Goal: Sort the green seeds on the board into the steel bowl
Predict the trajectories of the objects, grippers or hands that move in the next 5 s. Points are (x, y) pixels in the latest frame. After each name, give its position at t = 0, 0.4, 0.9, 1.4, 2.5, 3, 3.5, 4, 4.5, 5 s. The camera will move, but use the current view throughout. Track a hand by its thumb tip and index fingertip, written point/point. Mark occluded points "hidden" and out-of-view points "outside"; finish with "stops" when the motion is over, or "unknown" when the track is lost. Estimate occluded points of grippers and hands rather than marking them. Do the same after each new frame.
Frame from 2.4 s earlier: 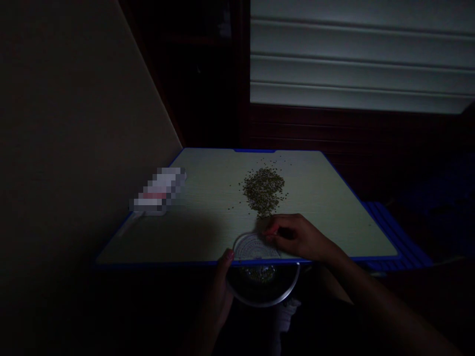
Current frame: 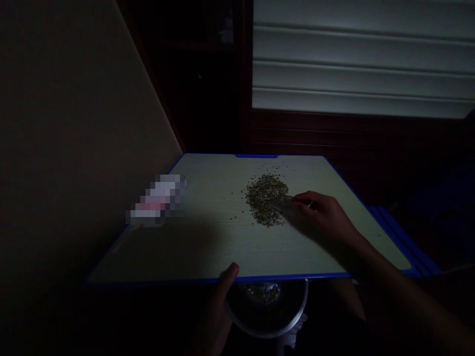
clear plastic protractor: (285, 206) (281, 211) (276, 219) (272, 224) (277, 227) (281, 235) (279, 251) (280, 259) (279, 258) (280, 232)
left hand: (234, 265)/(235, 261) (235, 266)/(237, 265) (240, 287)/(232, 271) (238, 288)/(231, 271) (234, 268)/(236, 262) (240, 279)/(237, 270) unknown
right hand: (297, 206)/(291, 203) (291, 212)/(284, 209) (290, 220)/(281, 215) (288, 225)/(281, 221) (293, 227)/(288, 226) (295, 234)/(297, 235) (294, 249)/(296, 249) (293, 258)/(297, 258) (292, 254)/(296, 254) (293, 232)/(294, 233)

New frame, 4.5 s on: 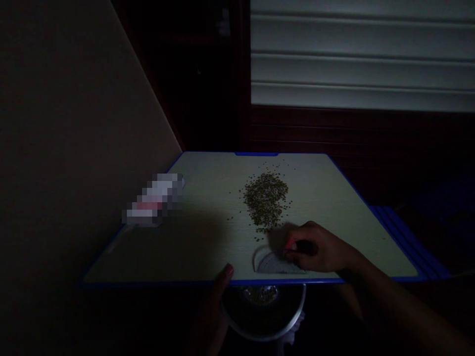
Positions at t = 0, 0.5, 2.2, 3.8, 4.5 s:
clear plastic protractor: (274, 262) (277, 235) (273, 264) (267, 238) (269, 247)
right hand: (288, 258)/(293, 259) (291, 235)/(291, 236) (286, 260)/(287, 261) (281, 238)/(274, 234) (283, 245)/(278, 243)

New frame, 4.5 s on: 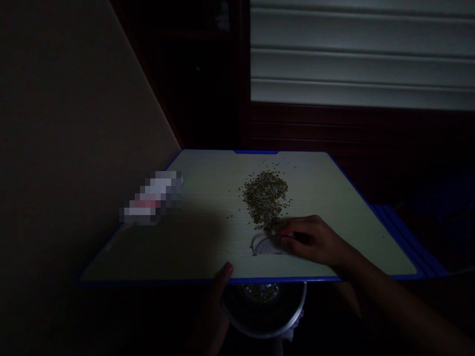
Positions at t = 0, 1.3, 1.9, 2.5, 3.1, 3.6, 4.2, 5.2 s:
clear plastic protractor: (269, 245) (266, 236) (267, 248) (269, 264) (265, 239) (269, 262) (272, 226) (270, 236)
right hand: (283, 244)/(278, 241) (280, 238)/(274, 233) (281, 249)/(270, 244) (284, 265)/(275, 260) (279, 241)/(269, 233) (281, 260)/(272, 253) (292, 224)/(288, 225) (288, 234)/(284, 234)

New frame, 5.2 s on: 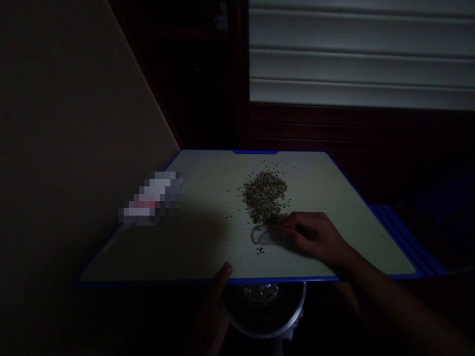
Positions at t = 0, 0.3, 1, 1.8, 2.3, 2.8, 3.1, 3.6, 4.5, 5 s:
clear plastic protractor: (269, 235) (275, 237) (275, 254) (272, 237) (269, 242) (271, 242) (266, 241) (262, 256) (261, 248) (268, 264)
right hand: (287, 234)/(283, 233) (289, 235)/(286, 236) (291, 251)/(291, 251) (286, 238)/(289, 240) (282, 241)/(286, 244) (284, 241)/(289, 244) (279, 242)/(275, 239) (271, 255)/(262, 246) (282, 245)/(280, 244) (280, 264)/(277, 258)

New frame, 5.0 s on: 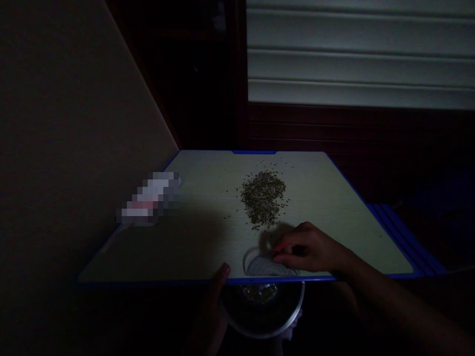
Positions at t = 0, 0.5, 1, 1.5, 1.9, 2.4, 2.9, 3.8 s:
clear plastic protractor: (266, 264) (267, 230) (284, 203) (278, 228) (279, 230) (276, 236) (279, 247) (276, 262)
left hand: (234, 285)/(229, 271) (231, 290)/(229, 273) (229, 286)/(226, 272) (230, 276)/(229, 265) (224, 267)/(232, 262) (222, 269)/(224, 263) (232, 281)/(226, 269) (235, 284)/(229, 269)
right hand: (278, 264)/(275, 258) (286, 225)/(287, 227) (299, 207)/(292, 191) (286, 227)/(276, 221) (285, 230)/(274, 224) (280, 235)/(274, 233) (278, 242)/(274, 241) (275, 258)/(265, 258)

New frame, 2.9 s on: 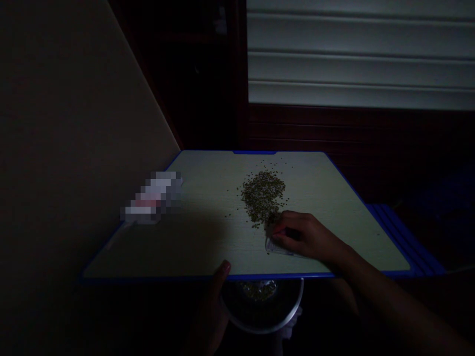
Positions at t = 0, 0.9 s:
clear plastic protractor: (278, 244) (275, 258)
right hand: (277, 239)/(273, 238) (274, 255)/(265, 254)

